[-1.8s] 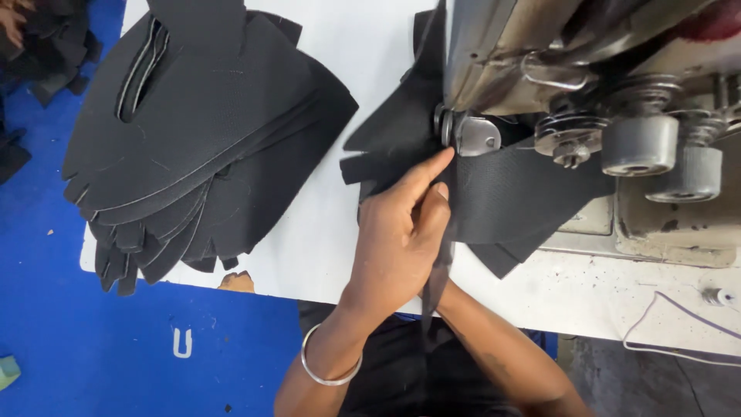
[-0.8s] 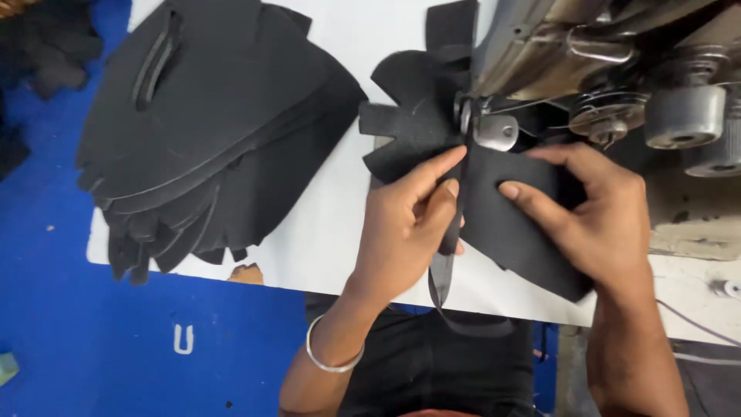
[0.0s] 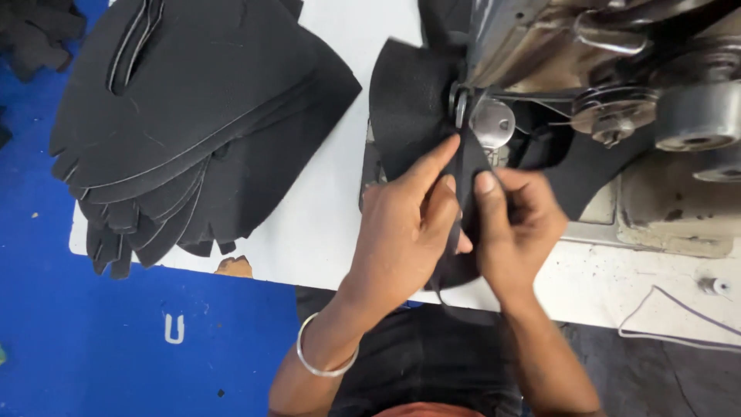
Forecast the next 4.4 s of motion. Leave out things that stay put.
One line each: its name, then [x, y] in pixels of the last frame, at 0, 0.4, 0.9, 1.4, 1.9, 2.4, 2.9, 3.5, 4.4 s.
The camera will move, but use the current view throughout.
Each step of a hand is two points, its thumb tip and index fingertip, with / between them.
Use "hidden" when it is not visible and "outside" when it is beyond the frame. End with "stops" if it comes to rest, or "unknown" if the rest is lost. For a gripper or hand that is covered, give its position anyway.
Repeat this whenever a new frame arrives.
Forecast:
black fabric shoe upper: [434, 151] [413, 148] [398, 148] [391, 135] [397, 136] [411, 141] [394, 132] [420, 129] [418, 129]
black binding tape: [456, 232] [455, 224] [449, 245] [439, 243] [449, 247] [477, 247] [443, 252] [453, 237] [443, 229]
left hand: [454, 190]/[460, 145] [454, 191]/[458, 143] [452, 205]/[455, 149] [445, 195]/[454, 142] [452, 209]/[459, 151] [472, 212]/[483, 155] [449, 210]/[465, 158] [448, 221]/[444, 167] [443, 240]/[434, 193]
right hand: [483, 184]/[486, 181] [467, 202]/[455, 186] [450, 200]/[432, 199] [442, 190]/[426, 186] [451, 205]/[437, 193] [462, 206]/[448, 210] [446, 203]/[430, 194] [689, 212]/[683, 204] [455, 227]/[447, 231]

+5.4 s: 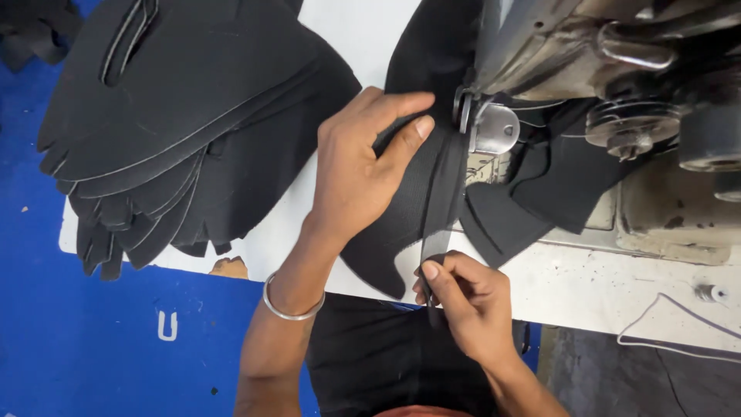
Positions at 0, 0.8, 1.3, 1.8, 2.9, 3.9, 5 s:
black fabric shoe upper: [423, 156] [416, 132] [402, 130] [379, 173] stops
black fabric shoe upper: [174, 87] [174, 87] [174, 87] [183, 91] [359, 310] [434, 182] [457, 147]
black binding tape: [438, 232] [424, 238] [439, 221] [434, 216] [479, 271] [457, 286] [453, 269]
left hand: [429, 123]/[426, 97] [434, 73]/[436, 44] [439, 38]/outside [127, 73]/[90, 75] [355, 384]/[354, 339] [447, 239]/[444, 195] [469, 173]/[461, 128]
right hand: [431, 267]/[424, 285] [400, 309]/[410, 330] [419, 286]/[425, 300] [411, 286]/[417, 297] [483, 340]/[467, 342] outside [424, 393]/[424, 397]

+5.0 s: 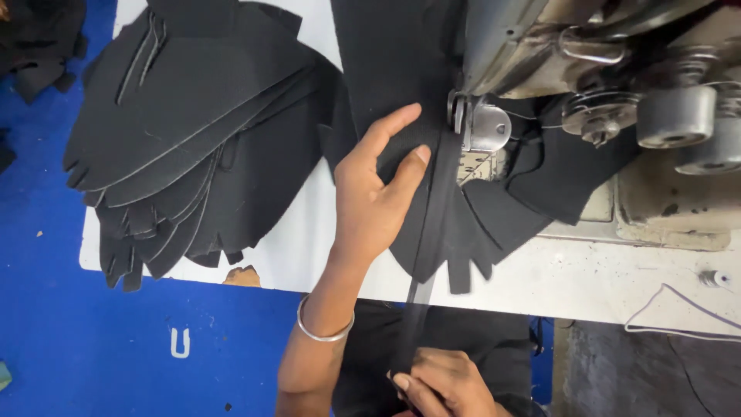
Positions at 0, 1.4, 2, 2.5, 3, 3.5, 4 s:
black fabric shoe upper: [423, 133] [399, 134] [397, 135] [430, 162] [444, 160] [455, 157] [463, 149]
black binding tape: [428, 255] [426, 280] [420, 258] [417, 261] [433, 247] [439, 256] [446, 239]
left hand: [427, 154]/[417, 111] [422, 191]/[422, 174] [424, 191]/[431, 158] [429, 205]/[443, 175] [431, 194]/[438, 153] [435, 193]/[446, 150] [440, 180]/[449, 141]
right hand: [400, 377]/[401, 381] [418, 397]/[421, 396] [408, 353]/[425, 355] [503, 221]/[487, 199] [512, 216]/[516, 199] [490, 204]/[497, 172] [482, 197]/[487, 168]

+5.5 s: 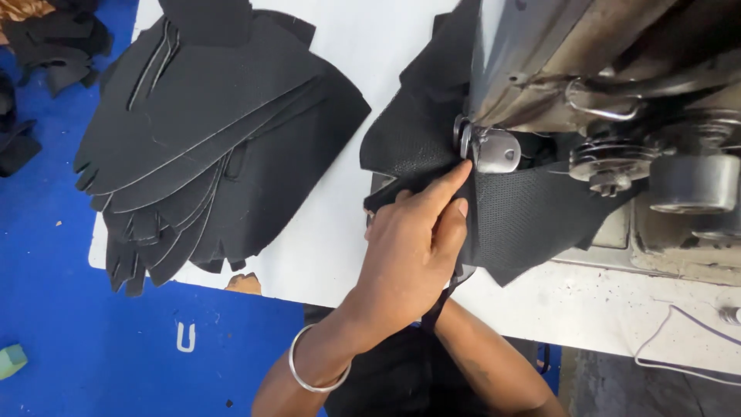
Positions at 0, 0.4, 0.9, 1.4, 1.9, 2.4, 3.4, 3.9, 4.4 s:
black fabric shoe upper: [469, 180] [478, 179] [476, 192] [482, 211] [458, 187] [428, 164] [412, 188] [424, 192] [426, 168]
black binding tape: [461, 266] [471, 276] [450, 290] [445, 286] [473, 287] [474, 270] [447, 282] [443, 273] [438, 254]
left hand: [464, 210]/[469, 168] [466, 207]/[475, 170] [458, 205]/[470, 170] [459, 216]/[471, 176] [469, 217]/[479, 182] [464, 216]/[472, 175] [417, 289]/[412, 251] [441, 166]/[430, 128] [446, 115]/[434, 70]
right hand: [405, 250]/[410, 216] [427, 282]/[422, 250] [569, 122]/[567, 128] [526, 214]/[524, 212] [506, 218]/[501, 216] [468, 233]/[455, 216] [442, 264]/[437, 277] [410, 368]/[398, 373] [402, 337]/[396, 338]

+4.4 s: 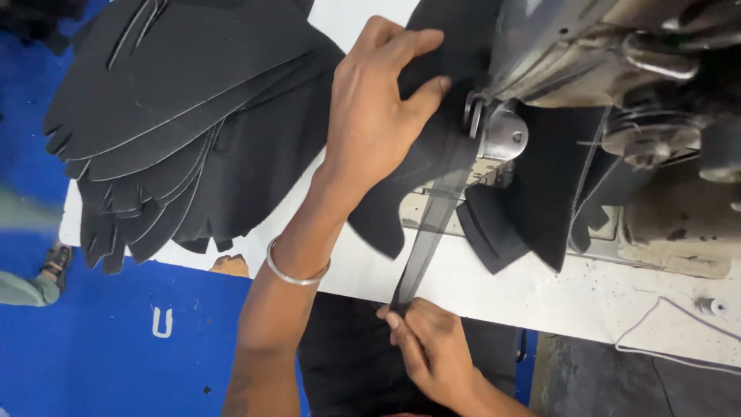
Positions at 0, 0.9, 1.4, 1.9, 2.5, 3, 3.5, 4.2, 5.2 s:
black fabric shoe upper: [556, 180] [563, 175] [593, 141] hidden hidden hidden hidden hidden hidden
black fabric shoe upper: [423, 139] [410, 120] stops
black fabric shoe upper: [174, 70] [174, 70] [174, 70] [174, 70] [174, 70] [174, 70] [174, 70] [174, 70] [149, 73]
black binding tape: [431, 232] [453, 241] [453, 241] [453, 241] [453, 241] [453, 264] [466, 271] [460, 282] [416, 214]
bunch of black fabric pieces: [498, 226] [536, 216] [557, 198] [600, 102] hidden hidden hidden hidden hidden
left hand: [444, 82]/[433, 32] [361, 222]/[359, 205] [360, 223]/[359, 208] [357, 216]/[355, 204] [371, 223]/[369, 213] [451, 260]/[447, 229] [468, 309]/[487, 283] [444, 411]/[461, 409] unknown
right hand: [392, 318]/[386, 320] [592, 102]/[636, 67] [582, 110]/[651, 90] outside [519, 200]/[508, 202] [449, 333]/[447, 335] outside [476, 220]/[455, 222] [393, 257]/[395, 268]

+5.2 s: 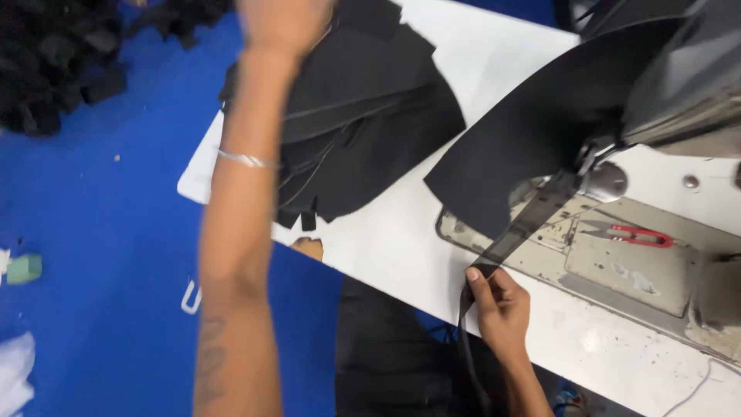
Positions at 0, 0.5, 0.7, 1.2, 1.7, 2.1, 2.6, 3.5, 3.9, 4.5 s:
black fabric shoe upper: [313, 66] [298, 62] [287, 162] [545, 244] [551, 188] [561, 189] [569, 176] [565, 180] [574, 219] [604, 204]
black binding tape: [509, 237] [503, 248] [519, 262] [531, 315] [499, 285] [504, 289] [502, 286] [535, 286] [539, 287] [560, 278]
right hand: [474, 271]/[471, 282] [475, 277]/[471, 290] [486, 312]/[479, 319] outside outside outside [434, 392]/[457, 414] [638, 279]/[545, 248] [590, 278]/[599, 266] [638, 241]/[634, 221]

